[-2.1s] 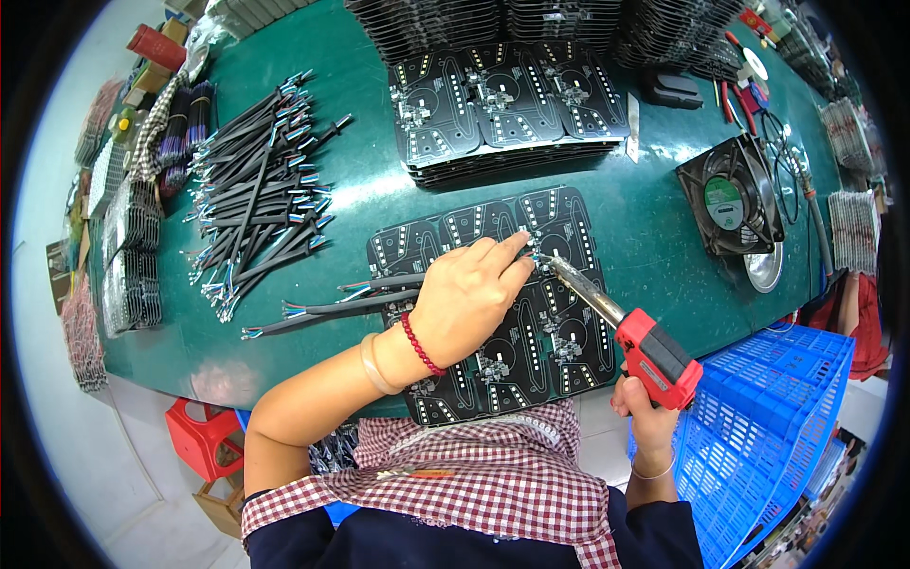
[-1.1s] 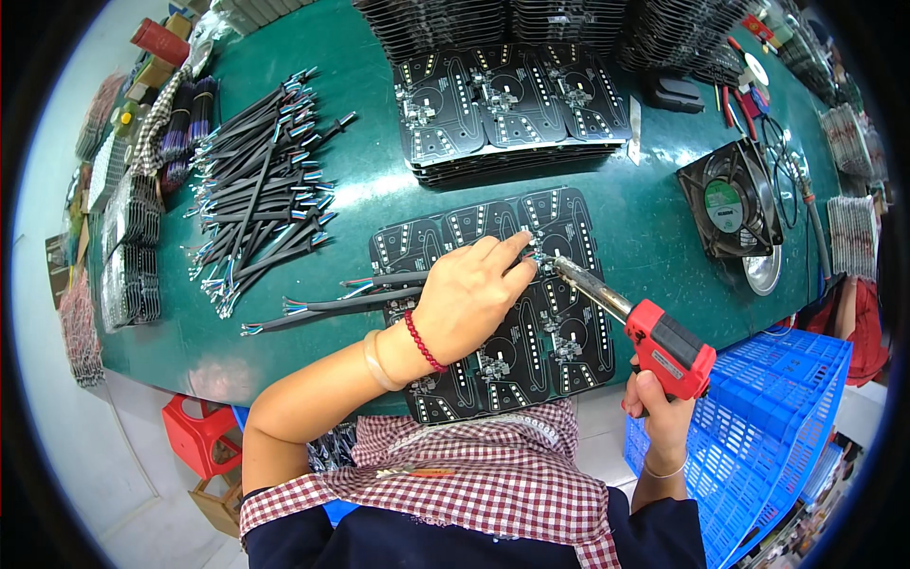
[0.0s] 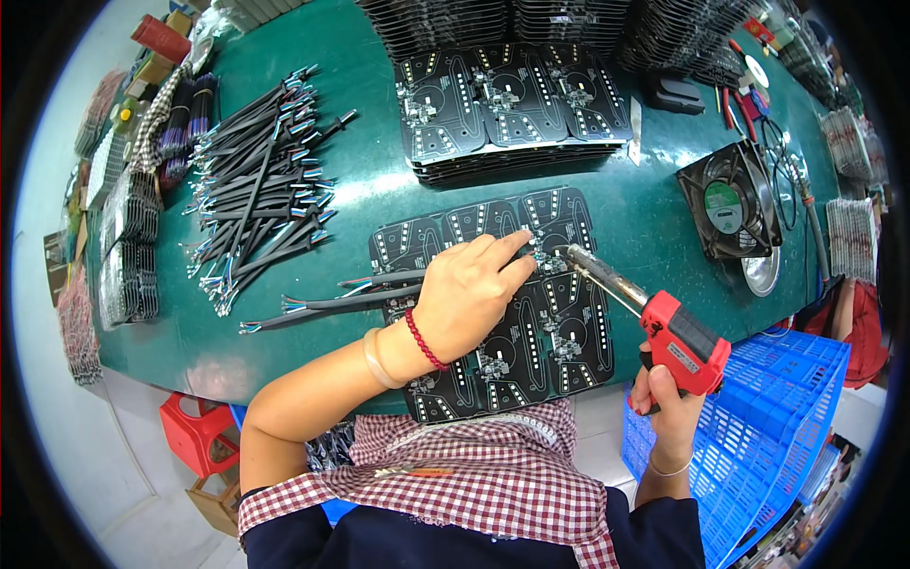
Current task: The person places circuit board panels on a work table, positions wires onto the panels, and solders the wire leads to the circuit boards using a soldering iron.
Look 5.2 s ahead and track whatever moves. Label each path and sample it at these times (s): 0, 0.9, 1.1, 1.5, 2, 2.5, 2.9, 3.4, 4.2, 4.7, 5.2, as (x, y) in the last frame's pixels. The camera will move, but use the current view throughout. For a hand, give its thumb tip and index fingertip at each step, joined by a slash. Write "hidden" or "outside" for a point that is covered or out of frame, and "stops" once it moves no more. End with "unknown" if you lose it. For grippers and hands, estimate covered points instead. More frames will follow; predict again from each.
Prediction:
red soldering gun: (664, 321) (651, 324) (674, 331) (697, 336) (693, 364) (584, 403) (557, 404) (547, 407) stops
black sleeved cable: hidden hidden hidden hidden (242, 162) (308, 381) (306, 379) stops
right hand: (652, 366)/(647, 348) (642, 372)/(638, 364) (654, 379)/(649, 359) (675, 385)/(668, 359) (673, 407)/(660, 378) (571, 448)/(568, 419) (542, 448)/(540, 427) (532, 447)/(532, 447) (535, 452)/(537, 430) (529, 452)/(532, 437) (535, 454)/(533, 444)

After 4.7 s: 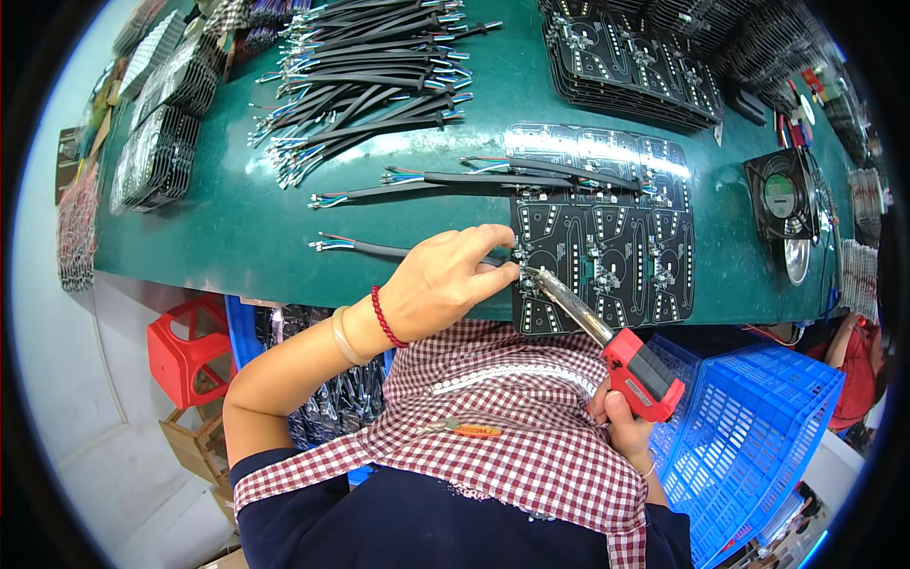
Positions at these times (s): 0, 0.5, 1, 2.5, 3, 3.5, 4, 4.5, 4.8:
red soldering gun: (626, 354) (630, 354) (624, 357) (702, 307) (707, 285) (730, 298) (732, 295) (758, 311) (759, 307)
black sleeved cable: (401, 255) (399, 259) (400, 259) hidden hidden (414, 277) stops
left hand: (490, 276)/(516, 267) (484, 285)/(505, 272) (484, 282)/(509, 272) (463, 279)/(494, 270) (554, 430)/(596, 400) outside outside outside outside
right hand: (606, 395)/(603, 383) (611, 397)/(606, 389) (603, 401)/(600, 389) (679, 346)/(665, 349) (687, 316)/(663, 319) (704, 331)/(696, 309) (712, 332)/(702, 307) (736, 337)/(727, 313) (739, 333)/(727, 311)

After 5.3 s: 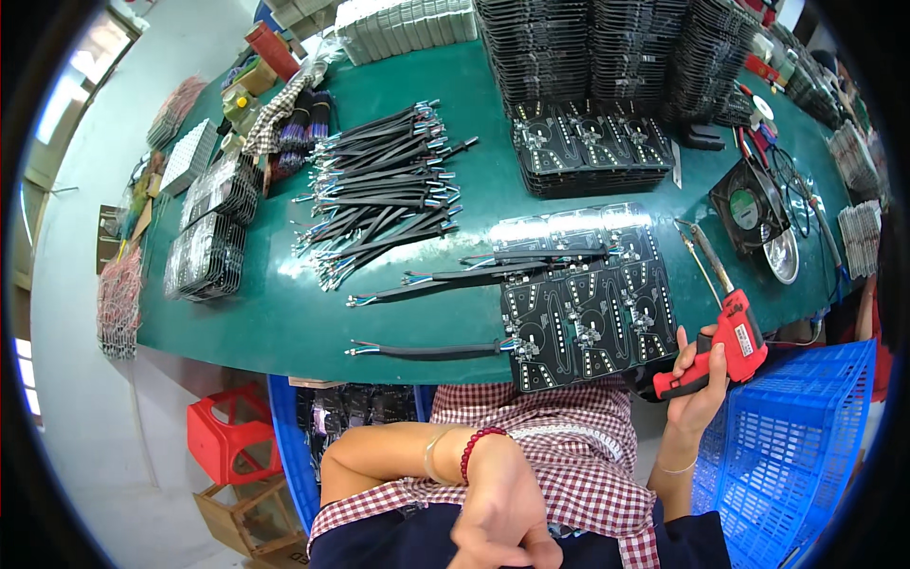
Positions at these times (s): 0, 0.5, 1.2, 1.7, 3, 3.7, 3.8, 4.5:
red soldering gun: (737, 314) (739, 318) (740, 322) (750, 327) (664, 386) (658, 391) stops
black sleeved cable: hidden hidden hidden (432, 215) (464, 344) stops
left hand: (553, 557)/outside outside (553, 565)/outside (425, 224)/(424, 217) (541, 350)/(568, 328) stops
right hand: (721, 345)/(708, 329) (725, 346)/(712, 331) (726, 350)/(713, 334) (736, 355)/(721, 338) (658, 420)/(650, 403) (647, 428)/(647, 410) (649, 427)/(648, 409) (647, 431)/(644, 431)

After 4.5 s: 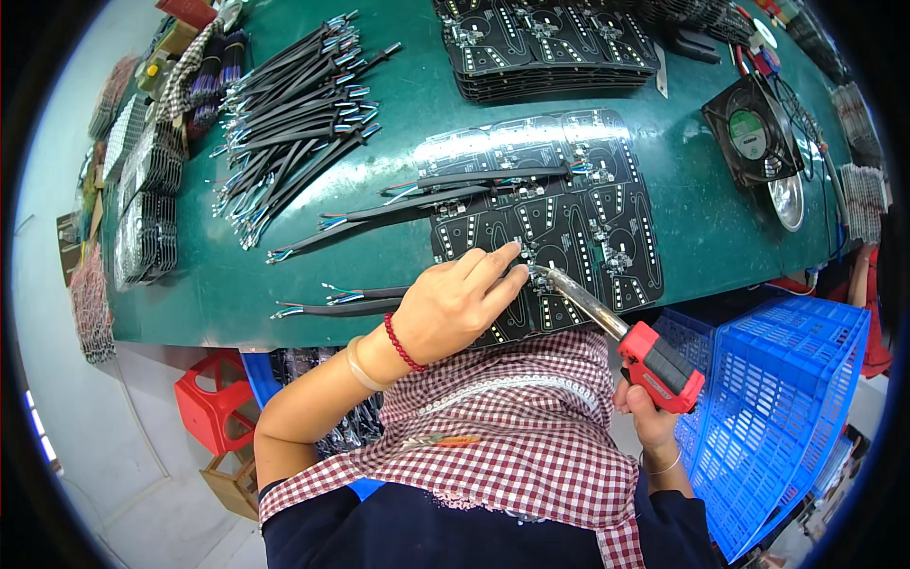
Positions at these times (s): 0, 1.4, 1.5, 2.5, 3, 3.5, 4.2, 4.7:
red soldering gun: (643, 347) (657, 332) (664, 330) (695, 308) (732, 301) (743, 296) (736, 296) (706, 317)
black sleeved cable: hidden hidden hidden hidden (344, 134) (268, 170) (397, 226) (478, 261)
small bunch of black cables: hidden hidden hidden hidden hidden (245, 195) (293, 192) (293, 192)
left hand: (489, 292)/(520, 267) (494, 297)/(520, 272) (494, 298)/(520, 272) (497, 299)/(522, 274) (343, 141)/(344, 118) (390, 122)/(414, 96) (516, 232)/(552, 211) (551, 279)/(589, 256)
right hand: (624, 390)/(622, 389) (650, 376)/(641, 358) (660, 374)/(647, 357) (690, 355)/(671, 341) (727, 342)/(705, 326) (740, 335)/(716, 319) (732, 338)/(709, 322) (701, 359)/(686, 343)

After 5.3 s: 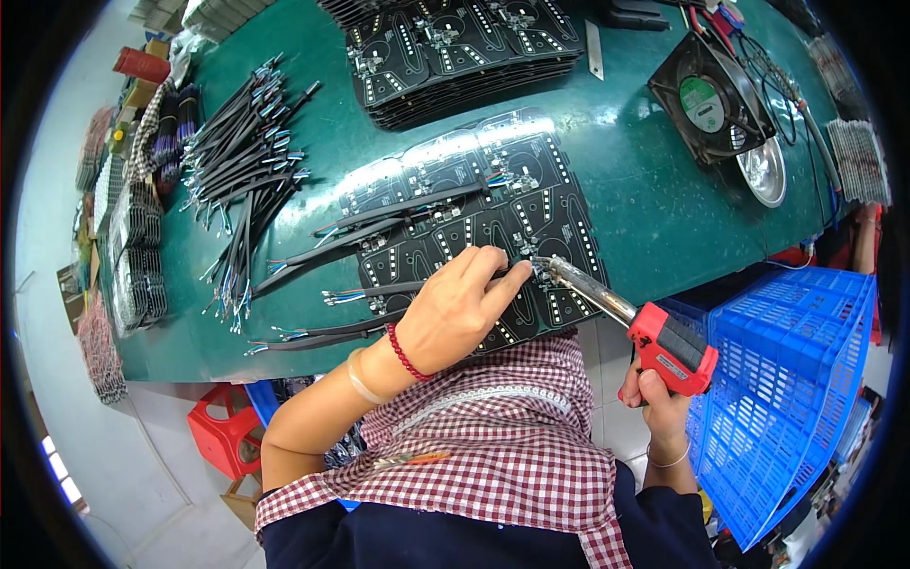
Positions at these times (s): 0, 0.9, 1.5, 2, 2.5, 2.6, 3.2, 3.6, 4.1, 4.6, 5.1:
red soldering gun: (653, 329) (659, 324) (669, 320) (664, 322) (672, 314) (672, 314) (672, 307) (674, 302) (706, 293) (732, 292) (741, 291)
small bunch of black cables: (247, 242) (247, 242) (247, 242) (247, 242) (247, 242) (247, 242) (247, 242) (247, 242) (247, 242) (260, 222) (242, 229)
left hand: (486, 294)/(524, 266) (487, 289)/(527, 266) (489, 289)/(525, 269) (492, 290)/(528, 270) (493, 292)/(526, 273) (494, 292)/(527, 276) (495, 290)/(525, 273) (496, 295)/(526, 276) (498, 295)/(529, 274) (265, 239)/(238, 205) (332, 208)/(310, 165)
right hand: (645, 370)/(634, 365) (650, 371)/(645, 369) (666, 366)/(656, 346) (658, 366)/(651, 355) (672, 360)/(661, 344) (672, 358)/(661, 345) (673, 352)/(662, 341) (676, 347)/(663, 337) (707, 340)/(685, 327) (728, 333)/(701, 320) (734, 331)/(708, 315)

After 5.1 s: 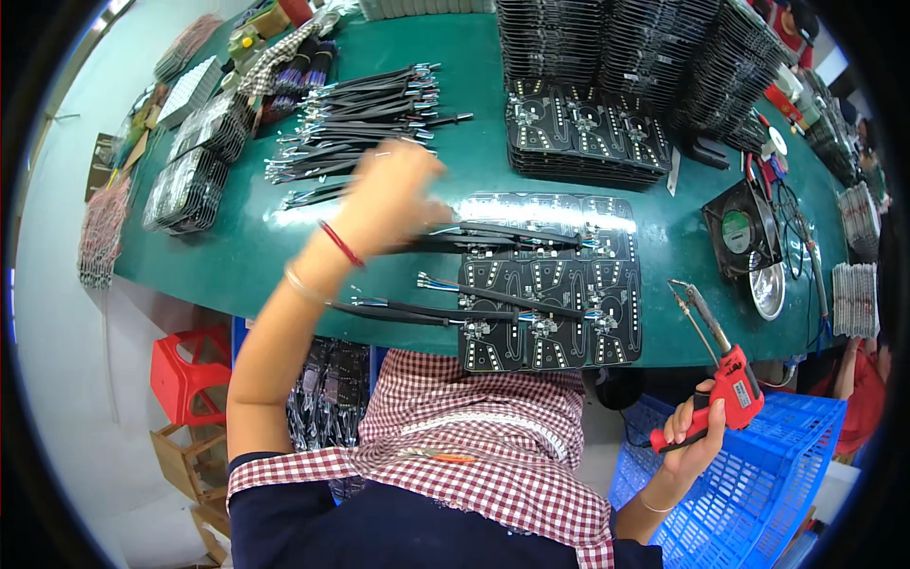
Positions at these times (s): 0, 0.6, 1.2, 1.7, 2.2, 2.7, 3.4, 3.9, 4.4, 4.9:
red soldering gun: (734, 370) (749, 374) (754, 381) (765, 358) (752, 323) (751, 337) (768, 364) (762, 390) (762, 382) (763, 374)
black circuit board panel: (550, 223) (550, 223) (542, 215) (267, 261) (311, 381) (334, 357) hidden hidden hidden hidden
black circuit board panel: (553, 312) (553, 309) (550, 267) (358, 298) (343, 395) (355, 384) hidden hidden hidden hidden
black circuit board panel: (590, 128) (590, 128) (590, 128) (590, 128) (590, 128) (590, 128) (590, 128) (588, 128) (606, 125) (565, 251)
left hand: (436, 212)/(438, 168) (496, 368)/(553, 291) (515, 240)/(492, 198) (218, 315)/(211, 285) (303, 408)/(301, 396) (390, 374)/(352, 354) (331, 357)/(311, 354) (561, 154)/(518, 100) (563, 168)/(548, 111) (573, 269)/(555, 209)
right hand: (724, 399)/(705, 386) (735, 403)/(718, 387) (744, 407)/(729, 389) (752, 376)/(738, 354) (740, 348)/(721, 322) (737, 364)/(721, 338) (750, 393)/(736, 364) (745, 415)/(734, 391) unknown

